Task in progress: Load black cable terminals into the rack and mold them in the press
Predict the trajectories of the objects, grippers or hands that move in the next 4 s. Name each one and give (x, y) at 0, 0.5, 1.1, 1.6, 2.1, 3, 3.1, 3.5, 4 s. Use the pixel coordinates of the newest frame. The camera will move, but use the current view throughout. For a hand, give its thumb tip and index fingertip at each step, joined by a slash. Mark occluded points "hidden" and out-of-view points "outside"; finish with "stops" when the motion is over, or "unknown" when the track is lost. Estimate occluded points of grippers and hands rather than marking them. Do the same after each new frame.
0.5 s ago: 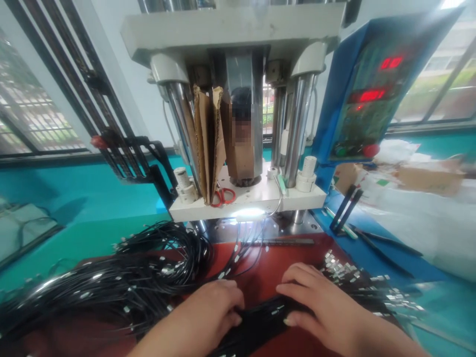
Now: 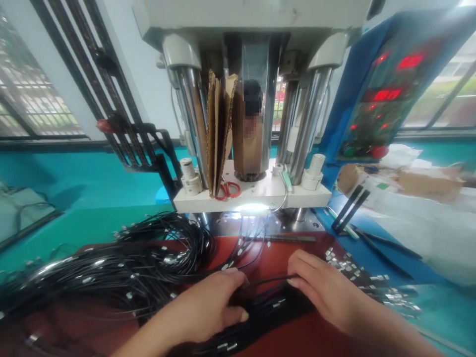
left hand: (244, 315)/(248, 297) (248, 317)/(248, 308) (244, 311)/(245, 310) (247, 323)/(249, 304) (246, 327)/(246, 315) (233, 338)/(240, 312) (232, 334)/(240, 311) (235, 320)/(244, 310) (247, 309)/(250, 305)
right hand: (298, 279)/(292, 286) (289, 285)/(293, 294) (291, 297)/(291, 299) (291, 286)/(291, 290) (290, 295)/(290, 296) (291, 286)/(289, 289) (291, 285)/(289, 289) (297, 291)/(290, 291) (292, 298)/(283, 282)

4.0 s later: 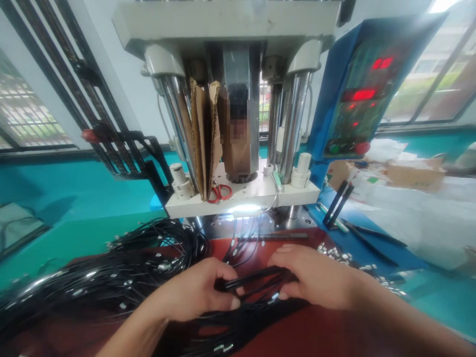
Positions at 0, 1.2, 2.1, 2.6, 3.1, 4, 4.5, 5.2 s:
small bunch of black cables with metal terminals: (255, 279) (260, 265) (258, 261) (259, 262) (256, 260) (256, 258) (263, 260) (267, 255)
left hand: (241, 308)/(244, 304) (260, 296)/(262, 287) (262, 289)/(265, 290) (261, 286)/(266, 277) (259, 281)/(264, 280) (260, 281)/(263, 277) (262, 285)/(266, 266) (269, 280)/(265, 280)
right hand: (285, 293)/(276, 279) (297, 293)/(287, 275) (287, 217)/(281, 210) (269, 226)/(269, 218) (260, 241)/(261, 223) (267, 231)/(268, 212) (262, 220)/(268, 220) (269, 220)/(276, 224)

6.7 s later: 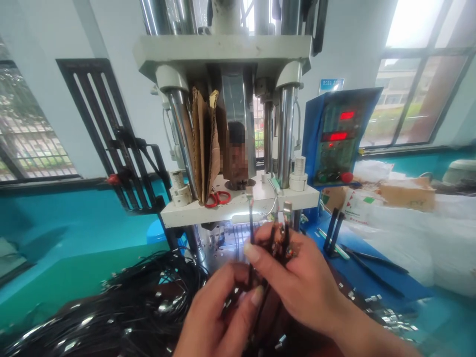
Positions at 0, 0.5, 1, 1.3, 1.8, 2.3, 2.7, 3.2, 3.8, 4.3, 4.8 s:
small bunch of black cables with metal terminals: (264, 273) (225, 267) (280, 307) (289, 291) (285, 285) (280, 292) (272, 289) (275, 291) (276, 292) (277, 297) (275, 296)
long metal terminal rack bar: (251, 270) (251, 270) (251, 270) (251, 270) (251, 270) (251, 270) (282, 258) (277, 247) (289, 246) (283, 248) (277, 253)
left hand: (262, 297)/(261, 296) (248, 332)/(253, 302) (304, 336)/(305, 347) (305, 321)/(303, 324) (293, 283)/(292, 279) (286, 280)/(285, 273) (284, 278)/(281, 272) (287, 280)/(284, 280) (295, 285)/(293, 286) (296, 284)/(298, 294) (297, 287)/(295, 296)
right hand: (250, 249)/(253, 257) (199, 194)/(206, 210) (271, 270)/(272, 277) (277, 247)/(274, 244) (281, 242)/(276, 240) (288, 256)/(280, 250) (297, 271)/(291, 269) (289, 251)/(290, 265) (294, 252)/(285, 249) (292, 256)/(284, 252) (289, 263)/(282, 254)

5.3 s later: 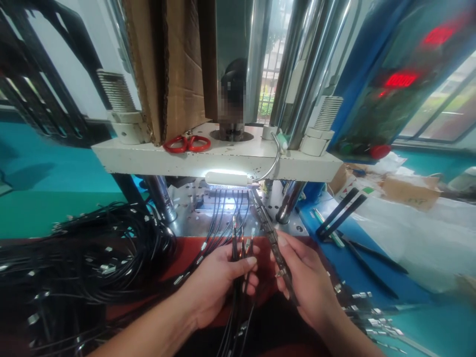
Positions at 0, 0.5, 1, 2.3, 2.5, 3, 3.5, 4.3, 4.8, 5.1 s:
long metal terminal rack bar: (274, 244) (273, 246) (268, 247) (271, 248) (268, 247) (258, 251) (251, 253) (259, 255) (259, 255) (253, 251)
left hand: (258, 258)/(259, 254) (260, 259)/(256, 259) (262, 273)/(260, 274) (258, 255)/(259, 254) (261, 256)/(258, 256) (263, 263)/(257, 272) (262, 260)/(258, 264) (256, 246)/(254, 256) (262, 254)/(255, 265) (262, 255)/(257, 265)
right hand: (282, 238)/(270, 230) (282, 236)/(270, 229) (278, 238)/(268, 231) (278, 240)/(267, 232) (275, 241)/(262, 235) (270, 245)/(261, 235) (269, 247)/(259, 238) (271, 244)/(261, 238) (271, 245)/(261, 237) (268, 248)/(259, 238)

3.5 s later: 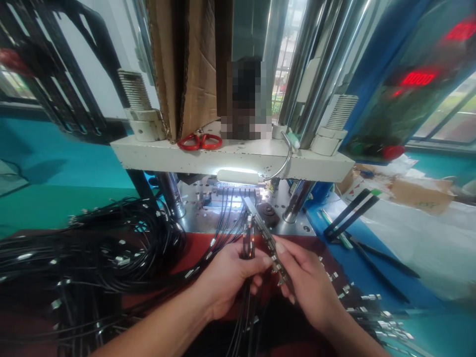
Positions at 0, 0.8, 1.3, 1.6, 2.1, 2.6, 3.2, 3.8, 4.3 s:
small bunch of black cables with metal terminals: (248, 278) (245, 275) (247, 278) (248, 280) (249, 281) (242, 277) (241, 284) (240, 285) (248, 284)
long metal terminal rack bar: (270, 247) (275, 250) (275, 251) (271, 246) (281, 250) (279, 251) (276, 252) (270, 251) (278, 250)
left hand: (272, 257)/(267, 261) (265, 243)/(263, 253) (272, 251)/(265, 262) (271, 252)/(267, 261) (258, 268)/(264, 242) (252, 229)/(250, 229) (261, 241)/(256, 251) (260, 244)/(254, 249) (256, 243)/(250, 242)

